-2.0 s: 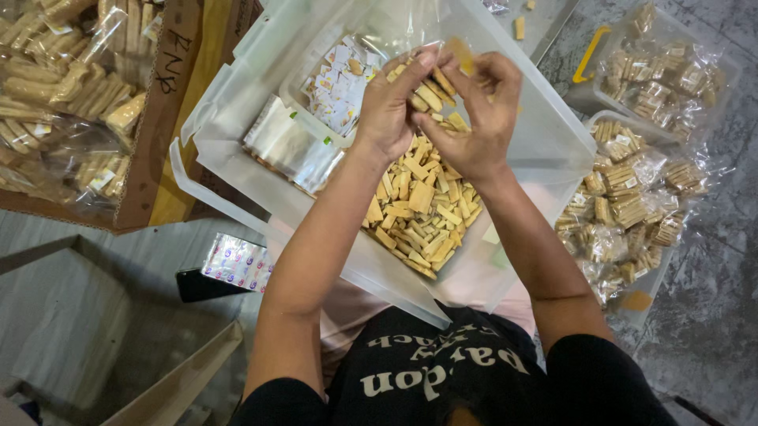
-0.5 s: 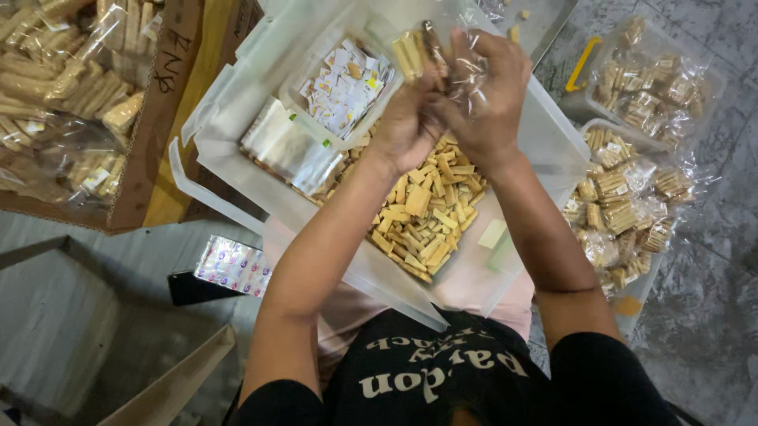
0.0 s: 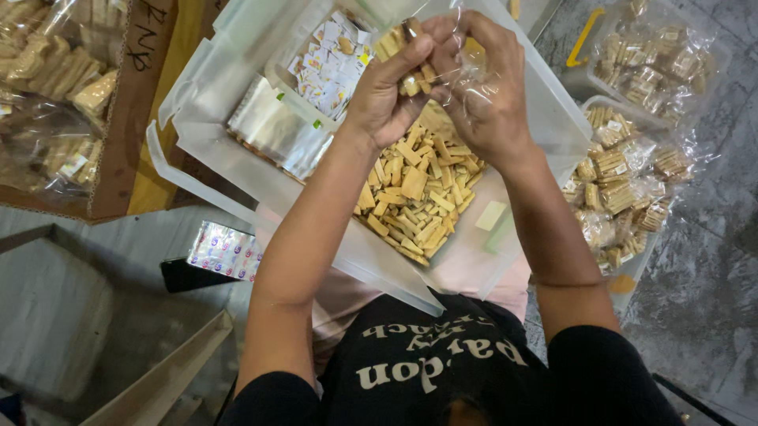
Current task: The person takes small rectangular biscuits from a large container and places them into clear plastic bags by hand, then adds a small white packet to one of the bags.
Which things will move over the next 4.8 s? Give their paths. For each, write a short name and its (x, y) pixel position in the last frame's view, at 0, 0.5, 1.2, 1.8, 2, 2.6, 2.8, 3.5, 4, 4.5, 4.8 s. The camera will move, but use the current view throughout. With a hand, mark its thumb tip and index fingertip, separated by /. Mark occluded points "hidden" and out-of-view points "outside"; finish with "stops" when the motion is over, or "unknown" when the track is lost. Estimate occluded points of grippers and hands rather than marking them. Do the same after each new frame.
clear plastic bag of biscuits: (415, 57) (376, 39) (382, 43) (382, 46) (382, 46) (376, 41) (381, 39) (380, 48) (391, 49) (399, 58) (376, 47)
browned rectangular biscuit: hidden hidden hidden hidden hidden hidden hidden (450, 126) (440, 50) (395, 26) hidden
left hand: (422, 45)/(447, 23) (384, 18)/(383, 8) (390, 24)/(395, 20) (389, 27)/(393, 35) (390, 28)/(393, 32) (382, 23)/(384, 21) (384, 21)/(389, 20) (372, 20)/(391, 10) (376, 24)/(399, 5) (405, 42)/(417, 25) (371, 34)/(382, 28)
right hand: (429, 89)/(430, 53) (406, 178)/(398, 160) (405, 193)/(392, 179) (435, 146)/(432, 142) (388, 187)/(382, 182) (419, 181)/(415, 161) (414, 188)/(411, 167) (472, 132)/(471, 120) (450, 75)/(466, 63) (427, 63)/(421, 40) (435, 71)/(442, 38)

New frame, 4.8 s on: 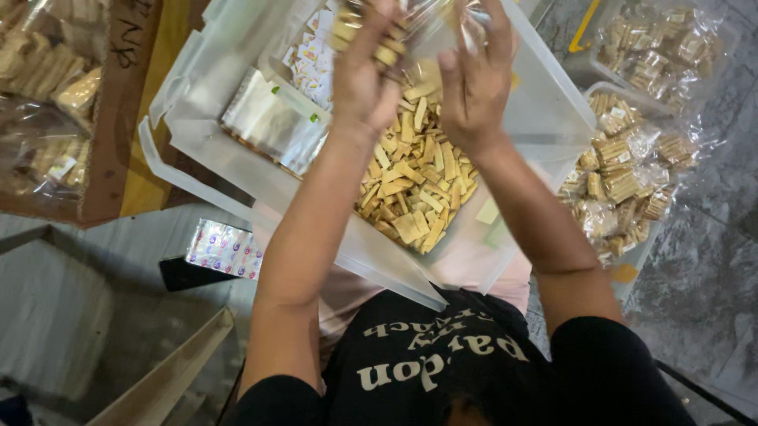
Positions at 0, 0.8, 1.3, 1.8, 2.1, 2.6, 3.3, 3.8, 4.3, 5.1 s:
clear plastic bag of biscuits: (379, 31) (378, 30) (395, 36) (395, 35) (408, 37) (414, 36) (458, 129) (444, 106) (437, 105) (424, 70)
long pale biscuit: hidden hidden (486, 62) (448, 29) (417, 1) outside (467, 100) (446, 64) (436, 61) (402, 22)
left hand: (374, 16)/(386, 11) (383, 9)/(391, 3) (384, 16)/outside (378, 10)/outside (400, 22)/(414, 15) (409, 28)/(417, 20) (463, 128)/(489, 31) (449, 83)/outside (442, 73)/(444, 2) (408, 32)/outside
right hand: (441, 59)/(450, 23) (424, 159)/(418, 149) (497, 68)/(506, 62) (467, 44)/(485, 46) (451, 39)/(453, 12) (453, 18)/(461, 11) (489, 120)/(505, 120) (471, 87)/(492, 86) (464, 82)/(484, 83) (489, 59)/(490, 45)

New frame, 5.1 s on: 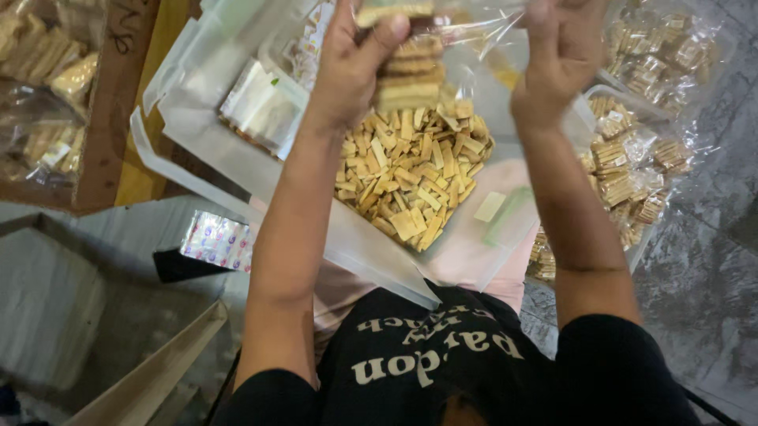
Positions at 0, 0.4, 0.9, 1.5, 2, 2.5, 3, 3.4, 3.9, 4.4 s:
clear plastic bag of biscuits: (417, 62) (423, 66) (424, 71) (428, 88) (431, 91) (425, 87) (408, 62) (415, 62) (419, 71) (405, 69)
long pale biscuit: (394, 13) (407, 22) (403, 25) (415, 41) (424, 48) (419, 42) (389, 16) (402, 17) (402, 25) (388, 19)
small rectangular biscuit: hidden hidden (559, 58) (502, 62) (448, 71) (433, 67) (409, 39) (417, 40) (419, 47) (405, 43)
left hand: (400, 23)/outside (409, 28)/outside (404, 35)/outside (418, 51)/outside (431, 57)/outside (427, 49)/outside (400, 27)/outside (408, 23)/outside (400, 34)/outside (390, 28)/outside
right hand: (481, 51)/(483, 37) (408, 182)/(402, 169) (563, 69)/(585, 52) (498, 79)/(520, 61) (461, 85)/(466, 70) (451, 74)/(441, 64) (505, 33)/(504, 24) (378, 154)/(383, 144) (372, 161)/(371, 143) (581, 97)/(591, 88)

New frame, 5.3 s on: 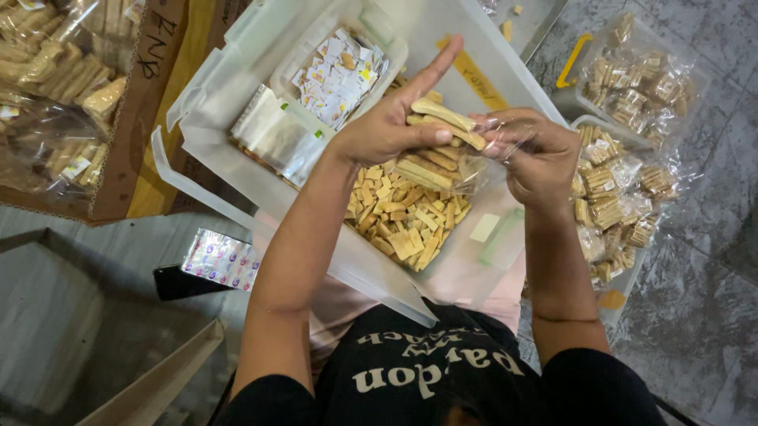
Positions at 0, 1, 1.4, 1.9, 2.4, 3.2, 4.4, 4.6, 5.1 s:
clear plastic bag of biscuits: (441, 151) (422, 123) (351, 60) (320, 28) (300, 25) (366, 76) (370, 72) (372, 77) (391, 84)
long pale biscuit: (444, 114) (419, 86) (320, 23) hidden hidden hidden hidden hidden hidden
pale rectangular biscuit: (455, 131) (414, 99) hidden hidden hidden hidden hidden hidden hidden
small white packet: hidden hidden hidden hidden hidden (427, 17) (470, 9) (504, 71) (518, 85)
left hand: (449, 137)/(454, 43) (431, 115)/(439, 20) (335, 29)/outside outside outside (368, 52)/(377, 50) (368, 27)/(373, 14) (366, 30)/outside (385, 38)/(392, 3)
right hand: (487, 148)/(494, 139) (452, 107)/(463, 105) (421, 57)/(428, 61) (333, 65)/(331, 51) (322, 53)/(327, 44) (437, 8)/outside (485, 13)/outside (522, 63)/(526, 62) (528, 93)/(532, 95)

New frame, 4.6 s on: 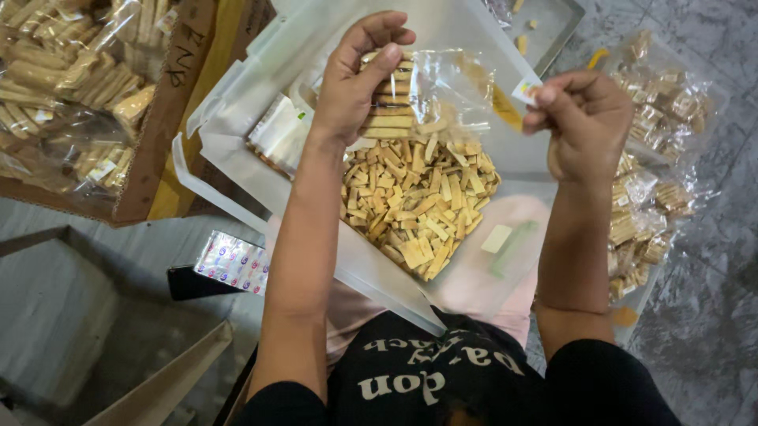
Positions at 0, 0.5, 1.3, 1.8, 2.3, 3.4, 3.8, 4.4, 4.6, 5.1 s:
clear plastic bag of biscuits: (398, 95) (416, 103) (427, 121) (436, 122) (442, 126) hidden hidden hidden hidden hidden
small white packet: (529, 92) (543, 107) (440, 133) (436, 133) (442, 137) hidden hidden hidden hidden hidden
left hand: (394, 50)/(399, 18) (413, 59)/(421, 25) (436, 80)/(443, 42) (450, 84)/(455, 43) (459, 120)/(454, 50) (386, 27)/(383, 28) (360, 21)/(362, 29) (352, 25)/(354, 39) (356, 27)/(360, 40) (392, 33)/(390, 46)
right hand: (548, 85)/(552, 84) (553, 115)/(558, 118) (458, 137)/(457, 128) (457, 140)/(462, 130) (490, 146)/(477, 147) (354, 197)/(354, 187) (310, 172)/(314, 165) (345, 191)/(348, 172) (358, 187)/(377, 154) (369, 177)/(368, 176)

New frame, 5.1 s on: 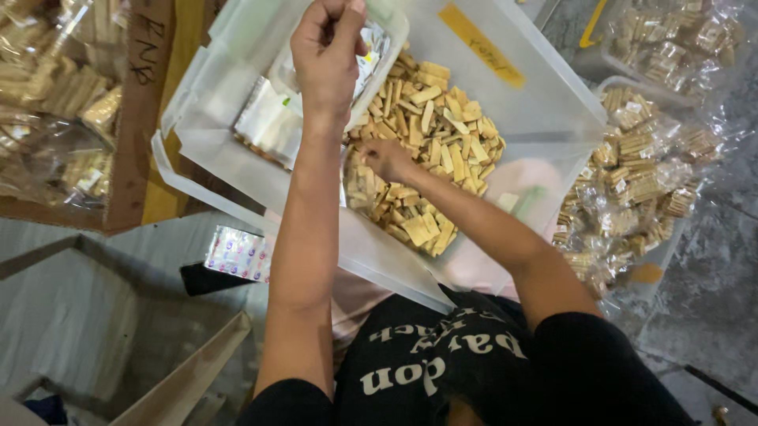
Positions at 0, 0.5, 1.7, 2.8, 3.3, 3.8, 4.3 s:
empty clear plastic bag: (353, 178) (369, 144) (379, 67) (363, 53) (363, 50) stops
left hand: (357, 4)/(357, 19) (365, 12)/(359, 20) (364, 21)/(370, 48) (342, 12)/(352, 38) (343, 12)/(348, 41) (343, 11)/(351, 37) (344, 11)/(355, 32)
right hand: (365, 158)/(364, 157) (395, 144)/(390, 147) (378, 170)/(375, 170) (397, 174)/(397, 165) (365, 196)/(361, 186) (360, 198)/(357, 187) (366, 190)/(353, 181)

